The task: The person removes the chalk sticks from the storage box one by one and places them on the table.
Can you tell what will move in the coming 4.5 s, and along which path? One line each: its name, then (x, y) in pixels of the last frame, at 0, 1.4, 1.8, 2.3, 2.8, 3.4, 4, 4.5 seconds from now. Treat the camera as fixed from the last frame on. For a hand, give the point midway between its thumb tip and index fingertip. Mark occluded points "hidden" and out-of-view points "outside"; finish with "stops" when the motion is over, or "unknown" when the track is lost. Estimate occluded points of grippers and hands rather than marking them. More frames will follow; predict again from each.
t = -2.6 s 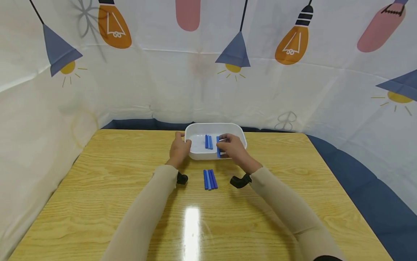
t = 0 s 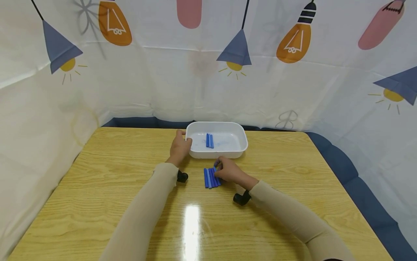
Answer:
right hand: (215, 172) (210, 163) (209, 158) (211, 148) (213, 140) (215, 134) (213, 132) (212, 131)

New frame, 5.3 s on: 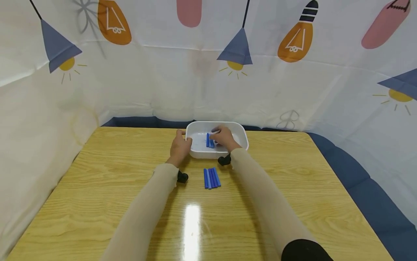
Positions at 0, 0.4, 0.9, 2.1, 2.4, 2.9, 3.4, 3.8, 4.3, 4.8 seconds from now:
right hand: (211, 135) (212, 136) (212, 139) (214, 139) (214, 141) (214, 141) (215, 142) (214, 143) (215, 141) (215, 137)

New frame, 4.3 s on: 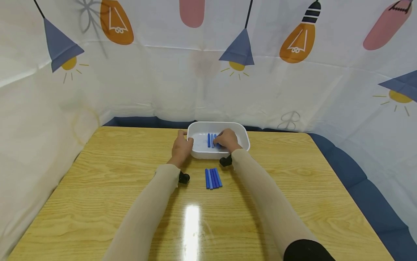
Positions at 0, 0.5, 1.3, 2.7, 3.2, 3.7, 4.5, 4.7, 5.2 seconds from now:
blue chalk stick: (216, 141) (217, 139) (218, 137) (222, 140) (224, 143) (223, 148) (221, 157) (221, 159) (222, 166)
right hand: (217, 142) (217, 138) (218, 135) (221, 138) (223, 142) (222, 145) (218, 153) (218, 156) (219, 162)

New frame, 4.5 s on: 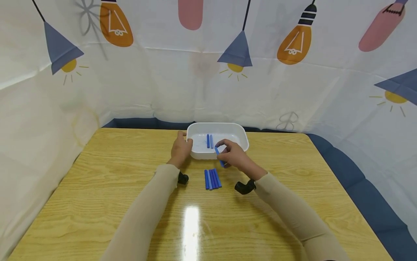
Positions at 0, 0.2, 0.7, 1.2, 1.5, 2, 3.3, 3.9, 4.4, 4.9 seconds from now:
blue chalk stick: (220, 157) (220, 160) (221, 166) (221, 170) (221, 169) (222, 173) (221, 178) stops
right hand: (217, 153) (217, 156) (218, 163) (218, 167) (218, 166) (219, 170) (218, 176) (217, 170) (214, 164) (214, 159)

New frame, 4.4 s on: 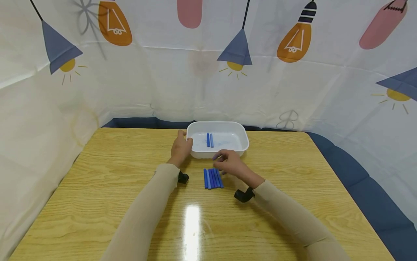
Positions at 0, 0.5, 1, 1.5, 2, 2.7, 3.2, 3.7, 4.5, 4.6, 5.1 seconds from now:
right hand: (214, 163) (214, 158) (211, 152) (210, 144) (209, 138) (207, 132) (207, 129) (209, 130) (210, 134) stops

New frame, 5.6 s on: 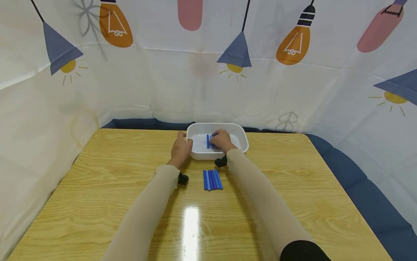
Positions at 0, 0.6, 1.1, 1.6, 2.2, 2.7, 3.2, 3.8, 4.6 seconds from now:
light blue chalk stick: (212, 142) (212, 142) (212, 141) (212, 141) (214, 139) (216, 135) (219, 135) (223, 137) (226, 149)
right hand: (212, 139) (212, 139) (212, 139) (211, 139) (210, 135) (212, 130) (218, 130) (221, 132) (224, 144)

